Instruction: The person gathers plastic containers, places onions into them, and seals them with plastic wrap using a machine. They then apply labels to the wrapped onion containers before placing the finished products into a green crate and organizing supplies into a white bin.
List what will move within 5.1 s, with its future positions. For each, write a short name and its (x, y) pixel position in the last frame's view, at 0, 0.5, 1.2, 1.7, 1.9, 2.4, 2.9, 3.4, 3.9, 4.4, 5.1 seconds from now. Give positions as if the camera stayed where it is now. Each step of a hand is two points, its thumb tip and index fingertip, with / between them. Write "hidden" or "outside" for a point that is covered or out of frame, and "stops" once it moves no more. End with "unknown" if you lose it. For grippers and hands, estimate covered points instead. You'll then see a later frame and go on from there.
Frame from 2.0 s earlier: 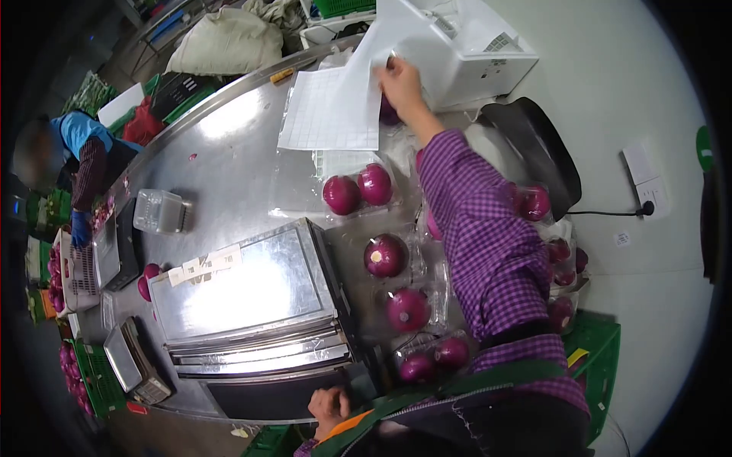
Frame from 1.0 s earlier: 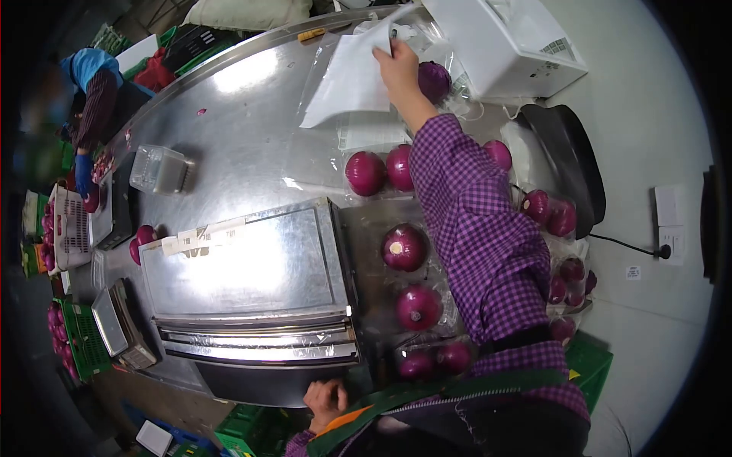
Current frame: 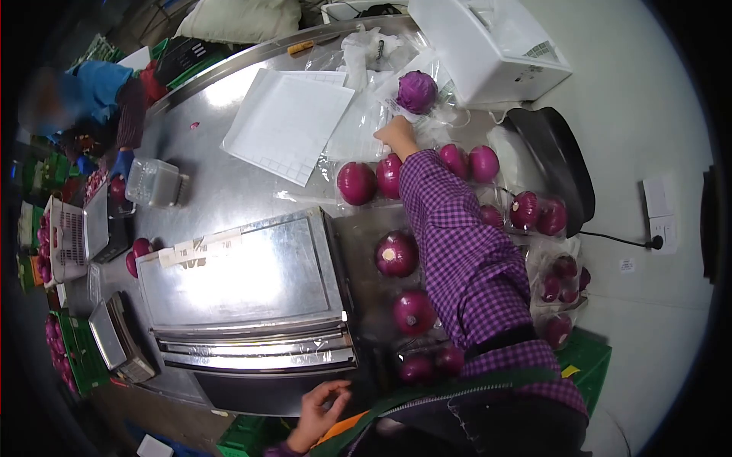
clear zip bag of label sheets: (364, 137) (364, 137) (354, 122) (363, 85) (369, 116) (392, 160) (443, 246) (491, 370) (474, 401) (487, 379) (495, 401)
wrapped tray of two red onions: (373, 181) (373, 181) (390, 185) (378, 165) stops
left hand: (347, 399)/(347, 388) (365, 183)/(354, 145) (369, 203)/(367, 163) (361, 154)/(350, 140) (361, 140)/(354, 136) (314, 120)/(343, 131) (354, 250)/(367, 239) (445, 375)/(450, 348) (448, 438)/(460, 416) (444, 430)/(448, 425) (434, 416)/(440, 411)
right hand: (375, 137)/(390, 126) (386, 159)/(401, 146) (373, 101)/(374, 101) (417, 54)/(416, 50) (434, 73)/(430, 72) (445, 142)/(431, 112) (609, 240)/(642, 166) (508, 448)/(503, 437) (453, 428)/(456, 420) (482, 361)/(498, 351) (489, 429)/(491, 423)

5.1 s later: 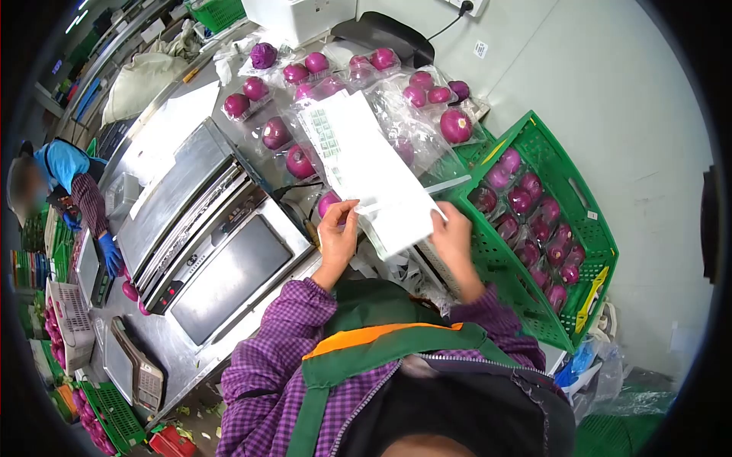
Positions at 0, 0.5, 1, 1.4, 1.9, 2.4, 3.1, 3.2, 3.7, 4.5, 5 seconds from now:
clear zip bag of label sheets: (372, 143) (331, 165) stops
folded sheet of green labels: (387, 192) (454, 178) (288, 198) (303, 207) (322, 198) (315, 195) (437, 139) (444, 131) (399, 150) (377, 155) (377, 155)
nearly full sheet of green labels: hidden (412, 223) (249, 180) (271, 197) (269, 192) (249, 205) (311, 189) (275, 188) (310, 168) (305, 181) (274, 198)
left hand: (354, 213)/(354, 204) (340, 247)/(349, 221) (281, 207)/(287, 199) (297, 211)/(306, 203) (291, 215)/(299, 209) (272, 217)/(275, 212) (291, 197)/(299, 190) (279, 197)/(294, 188) (285, 173)/(287, 168) (295, 207)/(304, 192) (260, 217)/(260, 199)
right hand: (436, 212)/(436, 208) (539, 241)/(537, 234) (351, 284)/(335, 252) (341, 251)/(337, 236) (381, 229)/(369, 226) (396, 217)/(389, 209) (489, 177)/(480, 168) (483, 179)/(472, 170) (402, 180)/(383, 181) (351, 241)/(352, 225) (383, 210)/(396, 180)

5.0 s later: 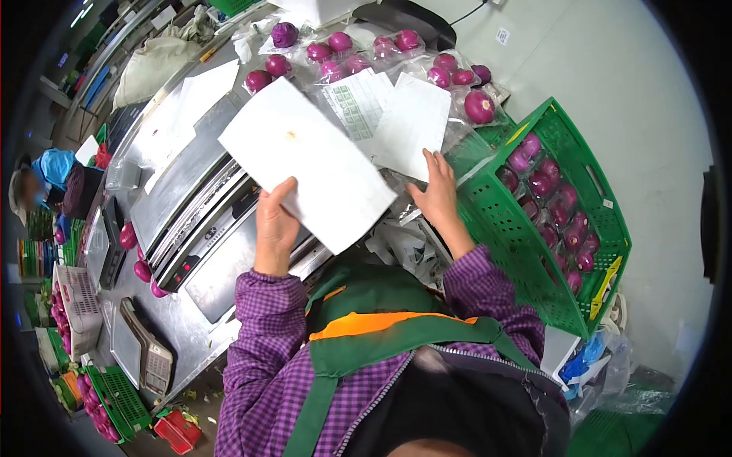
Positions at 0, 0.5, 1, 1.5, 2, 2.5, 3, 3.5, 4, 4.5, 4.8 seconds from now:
folded sheet of green labels: (412, 126) (414, 118) (410, 153) (449, 151) (439, 145) (460, 132) (460, 132) (460, 132) (460, 132) (460, 132) (425, 138)
nearly full sheet of green labels: (307, 163) (317, 199) (391, 205) (383, 178) (354, 163) (374, 137) (358, 136) (311, 117) (336, 155) (482, 181) (556, 213)
white sheet with two rows of labels: hidden hidden hidden hidden hidden (414, 114) (418, 138) (408, 155) (481, 136) (490, 122) (559, 150)
left hand: (292, 182)/(291, 165) (308, 195)/(271, 167) (354, 150)/(379, 163) (362, 171)/(369, 170) (336, 171)/(343, 170) (395, 196)/(386, 171) (385, 174)/(376, 158) (336, 161)/(328, 146) (349, 161)/(316, 127) (476, 231)/(492, 193) (378, 159)/(349, 137)
right hand: (413, 183)/(427, 154) (423, 169)/(427, 157) (438, 195)/(440, 191) (462, 191)/(454, 188) (477, 181)/(472, 174) (394, 174)/(402, 157) (433, 164)/(423, 181) (493, 160)/(483, 165) (536, 176)/(525, 174) (517, 199)/(519, 187) (577, 223)/(578, 215)

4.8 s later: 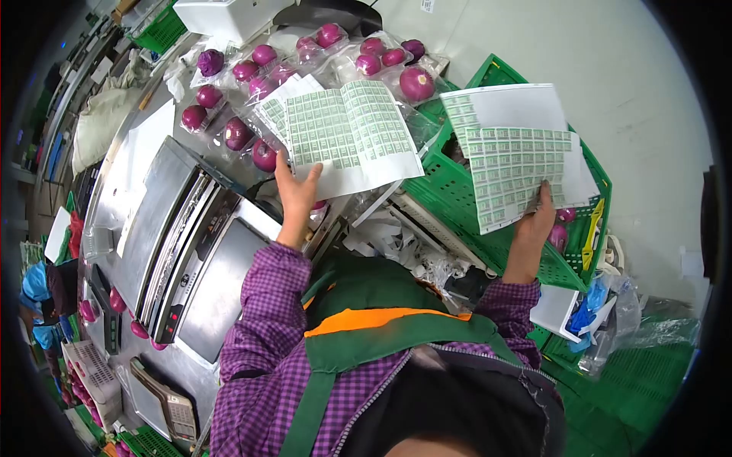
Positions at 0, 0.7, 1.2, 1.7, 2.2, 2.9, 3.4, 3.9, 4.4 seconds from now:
folded sheet of green labels: (352, 137) (389, 138) (360, 165) (397, 162) (600, 231) (624, 292) (616, 294) (637, 327) (640, 375)
nearly full sheet of green labels: (520, 174) (437, 147) (508, 227) (563, 242) (607, 282) (619, 310) stops
white sheet with two rows of labels: (509, 109) (502, 131) (543, 159) (598, 193) (625, 270) stops
creased white paper sheet: hidden hidden (598, 322) (598, 322) (598, 322) (614, 347) (593, 345) (628, 375) (620, 376)
left hand: (317, 168)/(284, 153) (352, 161)/(352, 147) (338, 156)/(331, 139) (377, 152)/(377, 133) (604, 231)/(600, 216) (615, 271)/(620, 261) (606, 273)/(612, 263) (625, 289)/(623, 281) (637, 350)/(635, 345)
right hand: (544, 182)/(543, 172) (502, 158)/(492, 147) (545, 259)/(548, 248) (590, 279)/(590, 271) (615, 314)/(615, 320) (609, 345)/(616, 343) (598, 339)/(602, 337) (617, 408)/(624, 397) (613, 399)/(614, 390)

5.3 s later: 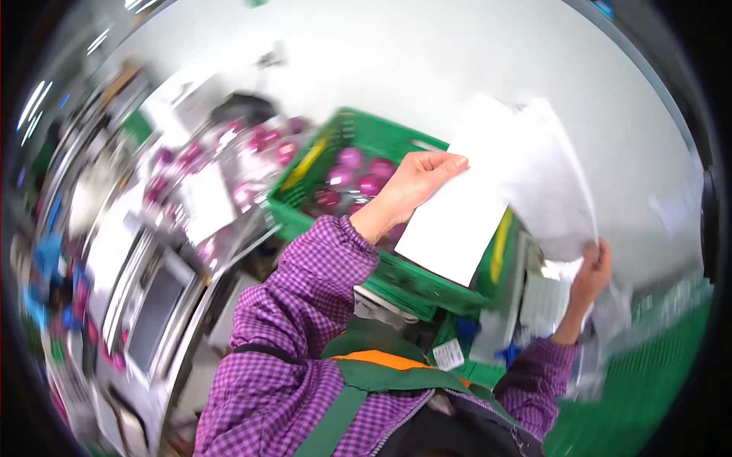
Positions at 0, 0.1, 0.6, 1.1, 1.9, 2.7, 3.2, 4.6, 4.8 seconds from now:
folded sheet of green labels: (457, 206) (372, 192) (168, 262) (135, 249) (150, 221) (128, 248) (112, 261) (175, 201) (214, 189)
creased white paper sheet: (551, 177) (516, 136) (247, 112) (164, 143) (215, 137) (176, 163) (154, 153) stops
left hand: (461, 168)/(465, 175) (355, 166)/(369, 169) (154, 267)/(162, 263) (121, 266)/(129, 261) (131, 230)/(140, 228) (113, 275)/(118, 267) (96, 280)/(104, 279) (155, 211)/(154, 206) (193, 230)/(185, 216)
right hand: (591, 247)/(593, 240) (567, 203)/(567, 195) (266, 112)/(269, 107) (177, 126)/(181, 125) (233, 129)/(235, 128) (184, 150)/(186, 150) (157, 147)/(160, 146) (200, 204)/(197, 198) (235, 196)/(233, 187)

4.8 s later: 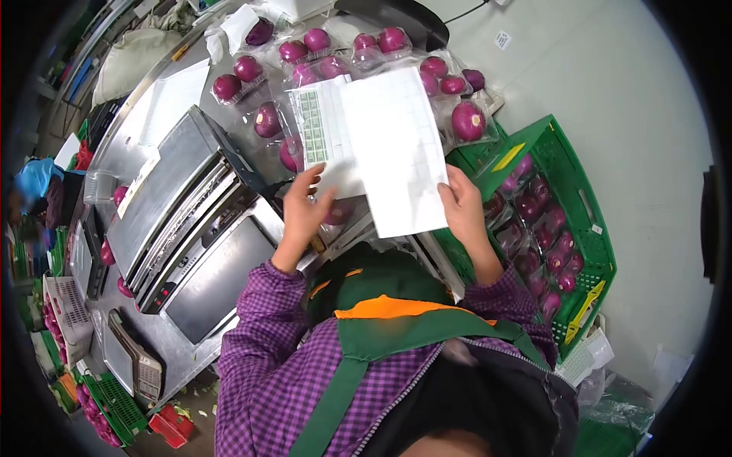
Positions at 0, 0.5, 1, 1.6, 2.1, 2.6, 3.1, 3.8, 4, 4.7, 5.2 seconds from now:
clear zip bag of label sheets: (326, 135) (326, 135) (357, 149) (375, 155) (392, 161) (385, 163) (356, 140) (288, 62) (270, 71) (188, 31) (213, 23)
folded sheet of green labels: (397, 151) (409, 194) (416, 235) (420, 266) (413, 248) (384, 159) hidden hidden hidden hidden hidden
left hand: (332, 192)/(318, 162) (354, 241)/(364, 195) (349, 229)/(357, 213) (353, 227)/(355, 208) (351, 198)/(350, 189) (350, 203)/(343, 188) (349, 181)/(348, 164) (329, 142)/(328, 126) (302, 166)/(298, 144) (295, 163)/(292, 150) (301, 146)/(298, 140)
right hand: (438, 186)/(433, 167) (438, 219)/(430, 207) (451, 263)/(438, 246) (447, 297)/(433, 289) (438, 277)/(427, 269) (406, 189)/(401, 182) (391, 179)/(385, 164) (348, 110)/(336, 106) (303, 89)/(305, 81) (199, 23)/(210, 11) (254, 6)/outside

